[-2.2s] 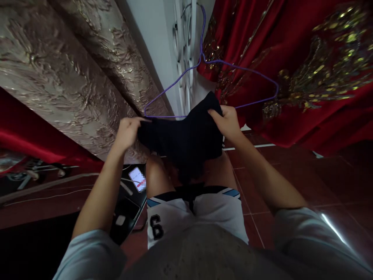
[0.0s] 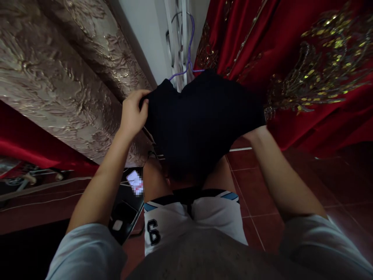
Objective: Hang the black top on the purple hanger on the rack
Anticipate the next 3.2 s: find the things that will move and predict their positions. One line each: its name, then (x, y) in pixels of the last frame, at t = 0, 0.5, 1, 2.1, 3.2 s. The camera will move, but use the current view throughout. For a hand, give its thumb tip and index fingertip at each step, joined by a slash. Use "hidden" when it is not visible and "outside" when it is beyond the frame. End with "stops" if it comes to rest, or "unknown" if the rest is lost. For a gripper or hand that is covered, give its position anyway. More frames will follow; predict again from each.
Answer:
black top: (198, 121) (200, 111) (166, 166) (190, 120) (190, 120)
purple hanger: (191, 72) (191, 31) (146, 138) (181, 74) (181, 74)
left hand: (150, 99)/(153, 93) (139, 86)/(148, 79) (143, 143)/(149, 142) (185, 155)/(180, 147) (190, 163)/(190, 161)
right hand: (253, 90)/(238, 95) (250, 118)/(247, 106) (195, 133)/(192, 122) (211, 152)/(209, 154) (189, 162)/(187, 166)

